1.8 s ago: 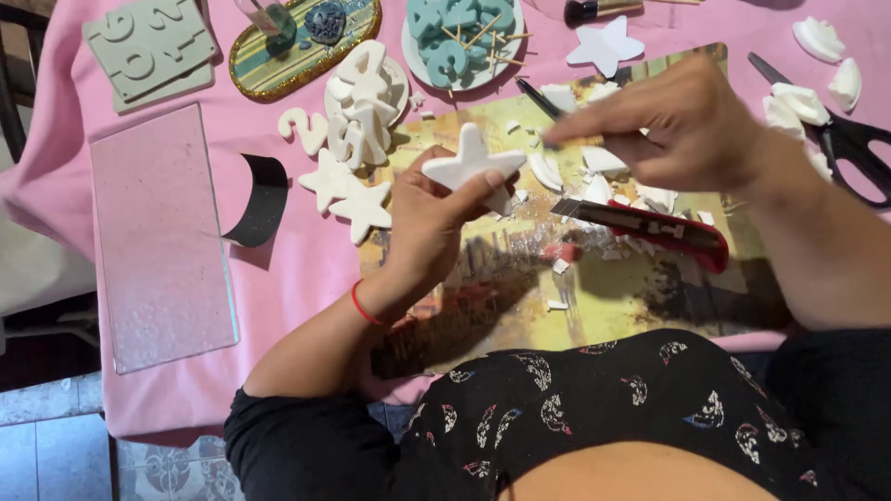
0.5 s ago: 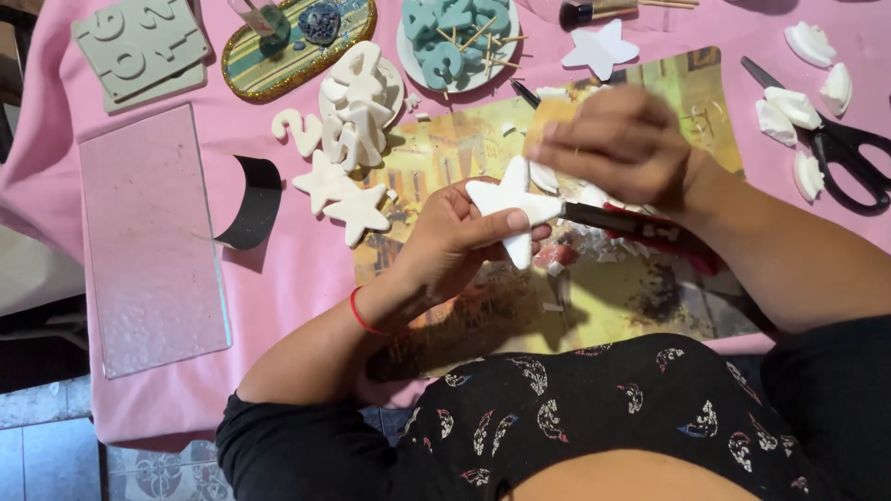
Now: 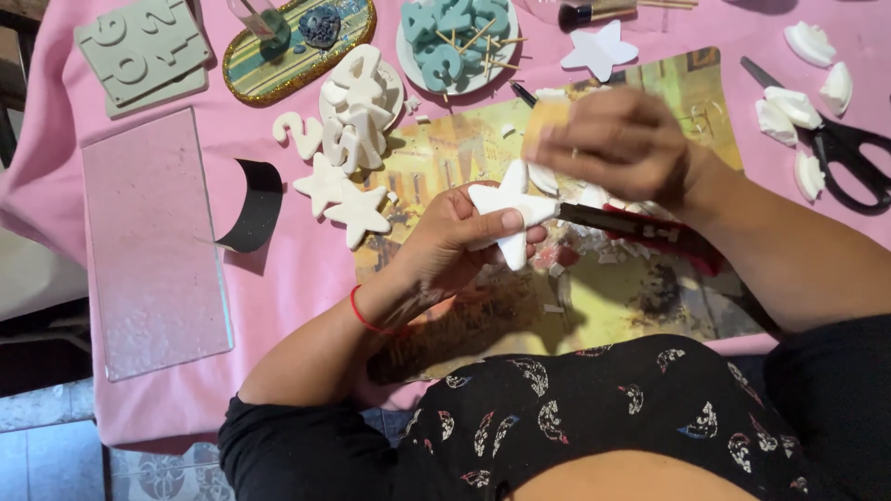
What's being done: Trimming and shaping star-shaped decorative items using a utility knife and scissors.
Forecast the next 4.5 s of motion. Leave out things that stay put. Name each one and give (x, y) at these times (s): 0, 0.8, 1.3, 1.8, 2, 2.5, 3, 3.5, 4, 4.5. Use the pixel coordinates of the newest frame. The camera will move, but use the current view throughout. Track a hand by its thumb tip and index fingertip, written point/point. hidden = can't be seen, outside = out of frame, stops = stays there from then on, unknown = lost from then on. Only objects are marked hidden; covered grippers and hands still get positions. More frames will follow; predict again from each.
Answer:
white foam star: (511, 207) (479, 197) (470, 204) (481, 193) (476, 185) (469, 183) (474, 180) (466, 177) stops
small sandpaper square: (546, 125) hidden hidden hidden hidden hidden (546, 135) (534, 175) (533, 150) (521, 150)
left hand: (513, 224)/(524, 204) (493, 213)/(472, 202) (499, 199)/(473, 197) (515, 201)/(483, 194) (509, 189)/(480, 183) (509, 184)/(469, 184) (506, 188)/(474, 183) (501, 184)/(472, 180) (489, 180)/(462, 178) (481, 184)/(458, 174)
right hand: (537, 146)/(533, 154) (547, 134)/(535, 149) (530, 186)/(510, 186) (566, 164)/(523, 160) (566, 137)/(536, 144) (545, 160)/(513, 167) (584, 123)/(541, 119) (564, 174)/(528, 168) (562, 162)/(532, 139) (549, 175)/(517, 135)

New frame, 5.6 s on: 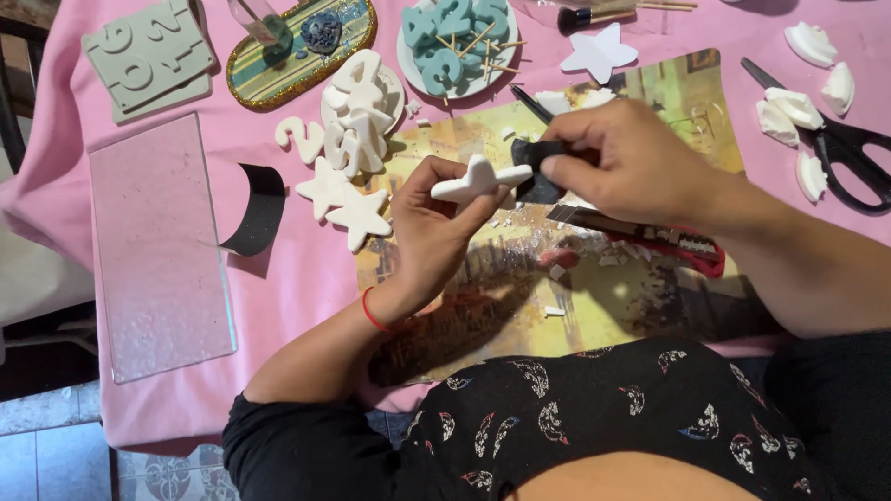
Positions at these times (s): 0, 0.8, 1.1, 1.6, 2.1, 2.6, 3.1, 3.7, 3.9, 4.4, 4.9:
white foam star: (480, 180) (483, 179) (481, 185) (479, 178) (483, 183) (478, 182) (476, 178) (476, 171) (487, 167) (460, 136) (472, 143)
small sandpaper square: (537, 170) (589, 127) (506, 194) (532, 143) (543, 155) (563, 149) (585, 142) (614, 121) (540, 135) (503, 186) (520, 157)
left hand: (511, 191)/(481, 181) (504, 198)/(479, 182) (492, 198)/(491, 176) (510, 188)/(482, 174) (487, 194)/(473, 169) (495, 200)/(474, 178) (495, 198)/(470, 183) (492, 190)/(475, 160) (503, 190)/(481, 158) (468, 139)/(450, 147) (472, 145)/(453, 113)
right hand: (557, 163)/(536, 174) (609, 117)/(599, 127) (515, 209)/(509, 204) (551, 138)/(519, 132) (548, 137)/(545, 148) (548, 146)/(530, 149) (595, 134)/(565, 127) (606, 110)/(590, 120) (568, 128)/(549, 125) (514, 180)/(497, 183) (531, 146)/(515, 147)

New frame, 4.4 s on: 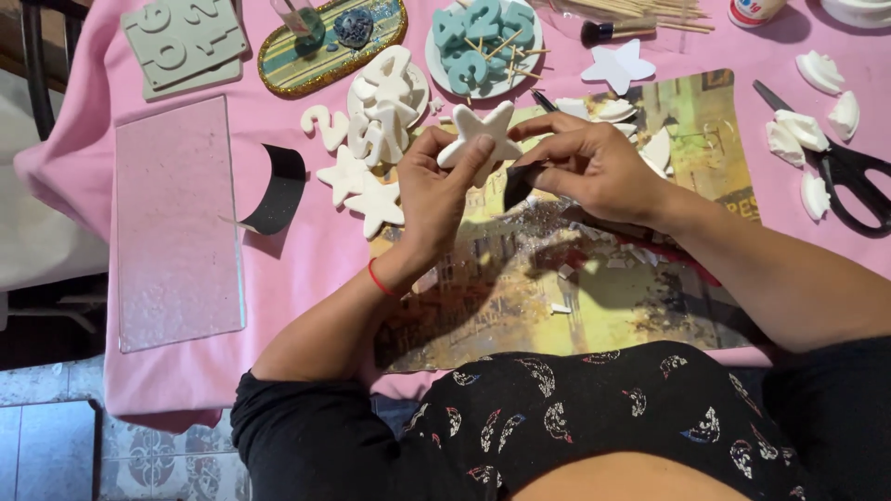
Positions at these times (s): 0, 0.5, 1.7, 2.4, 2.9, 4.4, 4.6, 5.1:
white foam star: (480, 135) (490, 143) (440, 119) (339, 176) stops
small sandpaper square: (521, 184) (537, 158) (605, 53) (611, 75) (689, 146) (693, 159) stops
red utility knife: (668, 250) (668, 250) (668, 250) (668, 250) (668, 250) (710, 242) (740, 196) (751, 163)
left hand: (489, 137)/(470, 144) (493, 143)/(475, 112) (418, 142)/(412, 115) (320, 139)/(314, 141) (555, 230)/(554, 190) (573, 251)/(527, 167) (606, 230)/(572, 162) (556, 170)/(544, 142)
right hand: (532, 180)/(514, 181) (548, 149)/(532, 149) (623, 39)/(600, 21) (629, 64)/(614, 47) (689, 125)/(699, 114) (723, 258)/(724, 230) (748, 228)/(762, 196) (746, 203)/(769, 183)

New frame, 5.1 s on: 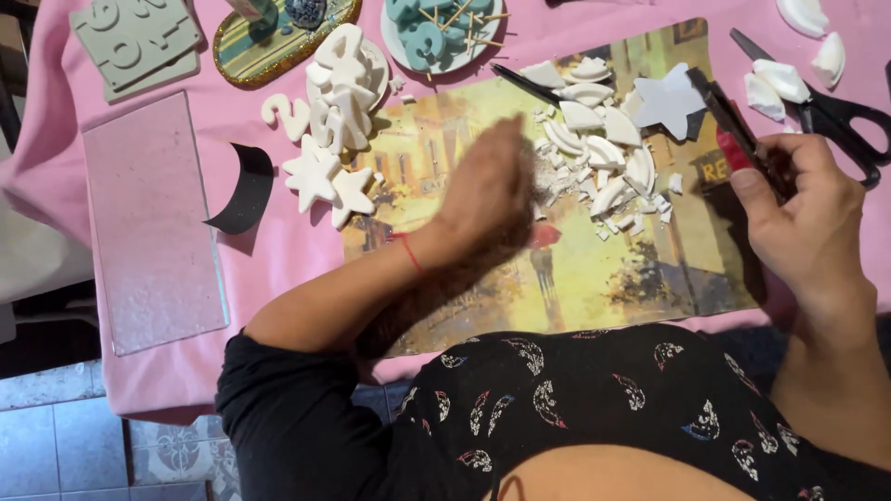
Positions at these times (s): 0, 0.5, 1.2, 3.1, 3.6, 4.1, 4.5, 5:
red utility knife: (735, 132) (738, 136) (731, 134) (717, 172) stops
white foam number 2: (285, 116) (285, 116) (285, 116) (285, 116) (285, 116) (277, 108) (276, 95) (256, 62)
white foam disc: hidden hidden hidden hidden hidden (660, 62) (588, 123) (574, 148)
curved black sandpaper strip: (248, 191) (248, 191) (248, 191) (248, 191) (204, 224) (189, 229) stops
pile of white foam scraps: (596, 150) (599, 153) (599, 151) (564, 156) stops
left hand: (530, 150)/(519, 118) (412, 91)/(408, 95) (505, 153)/(509, 157) (543, 222)/(518, 169) (236, 131)/(243, 130) (285, 109)/(269, 123) (277, 105)/(271, 117) (251, 78)/(258, 62)

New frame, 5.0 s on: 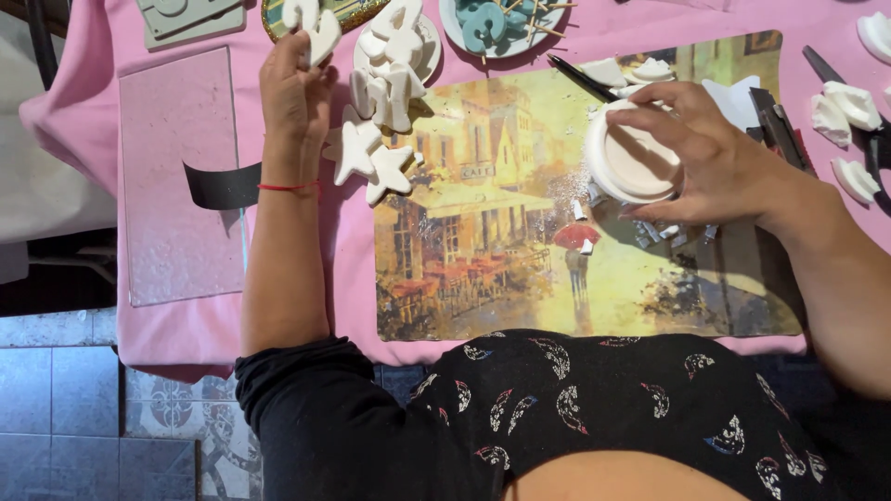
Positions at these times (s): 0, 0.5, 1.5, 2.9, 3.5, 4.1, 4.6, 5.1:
white foam number 2: (312, 25) (334, 24) (521, 166) (519, 158) (435, 55) (382, 24) (394, 20) (394, 20)
white foam disc: (633, 152) (629, 161) (612, 185) (612, 186) (611, 183) (613, 181) (629, 158) (542, 142)
left hand: (305, 41)/(313, 25) (318, 26)/(336, 32) (501, 176)/(487, 181) (501, 169)/(481, 169) (428, 78)/(414, 60) (360, 39)/(356, 24) (457, 108)/(454, 68) (504, 109)/(498, 77)
right hand: (641, 212)/(618, 119) (636, 223)/(611, 130) (617, 234)/(591, 151) (615, 235)/(588, 153) (619, 237)/(592, 151) (623, 233)/(597, 148) (649, 220)/(597, 118) (627, 89)/(616, 68)

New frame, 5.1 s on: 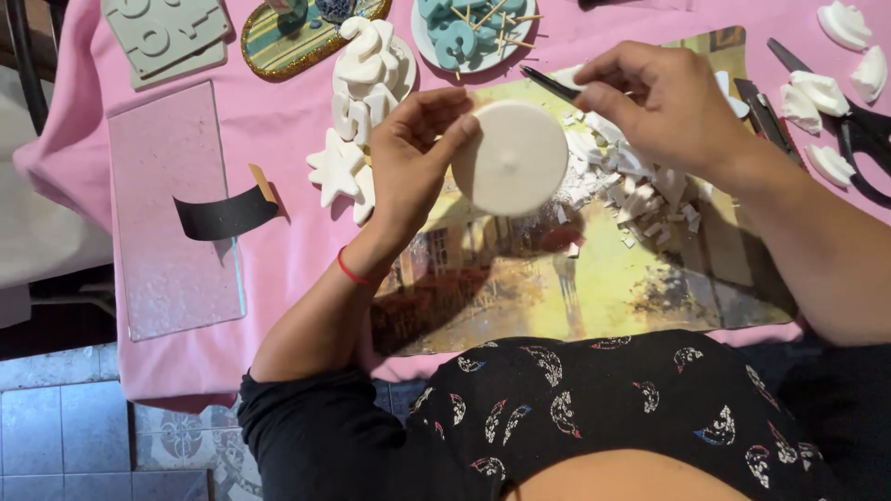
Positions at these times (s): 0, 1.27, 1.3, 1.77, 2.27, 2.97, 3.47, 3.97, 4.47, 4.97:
paper star template: (731, 97) (731, 97) (731, 97) (731, 97) (731, 97) (695, 94) (566, 158) (506, 198) (505, 188) (504, 133)
white foam disc: (510, 156) (523, 201) (522, 198) (530, 198) (525, 194) (525, 194) (523, 198) (523, 203) (523, 192) (514, 143)
black pen: (554, 86) (580, 95) (580, 95) (580, 95) (580, 95) (580, 95) (580, 95) (527, 123) (610, 115) (588, 118)
pile of white foam scraps: (626, 174) (629, 172) (629, 169) (627, 197) stops
left hand: (473, 126)/(465, 97) (507, 202)/(476, 177) (508, 201)/(475, 176) (546, 246)/(530, 149) (540, 232)/(504, 135) (559, 239)/(513, 143) (551, 205)/(527, 128) (502, 202)/(501, 161) (530, 238)/(508, 169) (539, 195)/(521, 151)
right hand: (589, 99)/(578, 80) (600, 162)/(571, 99) (599, 184)/(559, 109) (794, 55)/(776, 43) (827, 61)/(857, 44) (687, 127)/(687, 72) (585, 136)/(578, 124) (550, 120)/(551, 106) (625, 36)/(603, 41) (554, 95)/(563, 78)

